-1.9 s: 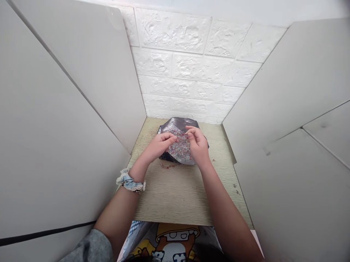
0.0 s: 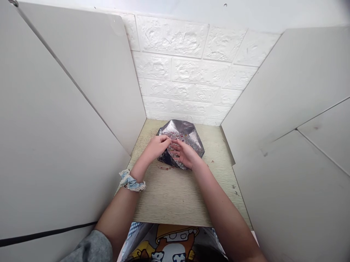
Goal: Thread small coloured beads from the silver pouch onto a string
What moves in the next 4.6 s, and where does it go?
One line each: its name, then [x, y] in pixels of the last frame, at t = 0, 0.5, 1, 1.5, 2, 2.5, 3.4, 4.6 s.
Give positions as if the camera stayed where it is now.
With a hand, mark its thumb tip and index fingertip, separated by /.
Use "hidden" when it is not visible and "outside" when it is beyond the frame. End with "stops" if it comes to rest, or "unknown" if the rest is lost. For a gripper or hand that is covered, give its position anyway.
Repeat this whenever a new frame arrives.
thin beading string with small coloured beads: [171, 140] [169, 139] [167, 138] [168, 138] [169, 138] [168, 134] [168, 135] [176, 141]
left hand: [171, 141]/[169, 147] [171, 140]/[168, 147] [167, 138]/[164, 146] [168, 138]/[169, 144] [170, 139]/[169, 144] [169, 135]/[170, 138] [168, 135]/[169, 138] [177, 141]/[177, 147]
right hand: [176, 139]/[172, 141] [177, 138]/[170, 145] [184, 137]/[179, 138] [184, 147]/[178, 145] [183, 155]/[173, 150] [185, 152]/[181, 153] [173, 150]/[172, 152] [179, 137]/[178, 139]

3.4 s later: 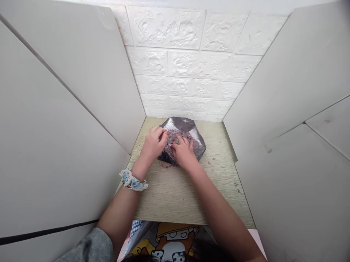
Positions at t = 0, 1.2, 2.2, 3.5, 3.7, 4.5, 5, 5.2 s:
thin beading string with small coloured beads: [167, 132] [175, 139] stops
left hand: [167, 133]/[168, 136] [176, 139]/[177, 145] [174, 139]/[175, 145] [175, 136]/[174, 147] stops
right hand: [173, 148]/[172, 150] [178, 134]/[177, 137] [175, 136]/[175, 136] [174, 138]/[172, 137] [173, 138]/[171, 137] [176, 138]/[171, 139] [177, 138]/[172, 140] [178, 138]/[173, 141]

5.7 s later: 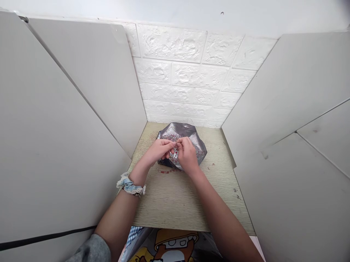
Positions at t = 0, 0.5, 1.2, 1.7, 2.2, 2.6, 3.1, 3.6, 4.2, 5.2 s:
thin beading string with small coloured beads: [176, 144] [177, 145] [174, 143] [171, 138] [175, 143] [176, 145] [176, 144] [176, 144] [175, 144] [174, 143]
left hand: [178, 143]/[174, 152] [177, 147]/[178, 149] [174, 143]/[173, 147] [172, 137]/[172, 140] [177, 143]/[176, 147] [179, 144]/[178, 148] [178, 144]/[179, 147] [178, 144]/[178, 149] [177, 144]/[178, 150] [175, 139]/[178, 148]
right hand: [180, 144]/[177, 146] [180, 144]/[178, 147] [180, 145]/[176, 144] [175, 155]/[173, 158] [175, 154]/[171, 155] [181, 141]/[180, 140] [179, 143]/[180, 142] [179, 143]/[179, 142] [176, 145]/[177, 144] [176, 145]/[176, 148]

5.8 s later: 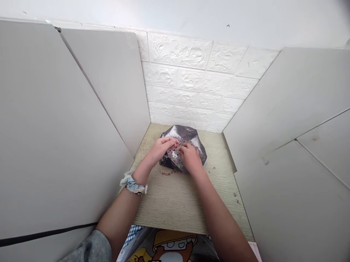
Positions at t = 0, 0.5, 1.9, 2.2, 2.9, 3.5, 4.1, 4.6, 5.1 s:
left hand: [176, 141]/[178, 146] [174, 138]/[172, 143] [172, 138]/[171, 141] [173, 138]/[171, 142] [178, 143]/[178, 147] [180, 143]/[181, 146] stops
right hand: [182, 151]/[179, 152] [182, 153]/[177, 152] [171, 155]/[169, 155] [172, 155]/[169, 156] [182, 143]/[179, 143] [182, 143]/[182, 142] stops

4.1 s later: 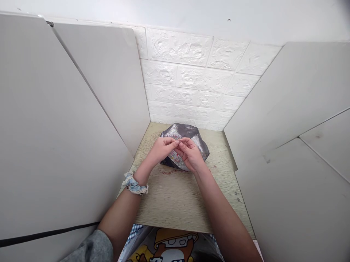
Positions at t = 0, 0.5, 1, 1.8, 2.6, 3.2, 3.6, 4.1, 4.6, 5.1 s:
thin beading string with small coloured beads: [179, 142] [179, 142] [179, 142] [177, 142] [179, 143] [179, 145] [179, 145] [176, 146] [173, 144] [172, 136]
left hand: [180, 143]/[181, 146] [181, 142]/[182, 145] [181, 142]/[182, 145] [180, 142]/[178, 148] [180, 142]/[179, 148] [177, 147]/[179, 150] [175, 143]/[173, 149] [169, 142]/[167, 149] [171, 139]/[165, 151] [171, 135]/[173, 139]
right hand: [180, 144]/[182, 142] [182, 143]/[184, 142] [181, 143]/[184, 142] [180, 143]/[178, 144] [183, 143]/[178, 146] [183, 144]/[181, 148] [189, 141]/[186, 143] [218, 136]/[220, 137] [210, 136]/[206, 137] [190, 143]/[185, 143]

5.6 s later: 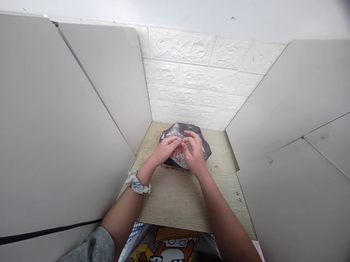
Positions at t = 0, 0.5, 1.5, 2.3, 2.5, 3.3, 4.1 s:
thin beading string with small coloured beads: [182, 141] [182, 142] [183, 143] [176, 133] [175, 133] [172, 133] [171, 133]
left hand: [182, 139]/[183, 146] [182, 142]/[180, 147] [185, 142]/[186, 146] [175, 135]/[178, 138] [171, 133]/[175, 135] [169, 132]/[173, 134] [169, 132]/[172, 134]
right hand: [184, 143]/[181, 145] [186, 143]/[183, 146] [187, 142]/[184, 143] [175, 145]/[178, 158] [173, 147]/[178, 146] [173, 149]/[180, 134] [171, 154]/[180, 134]

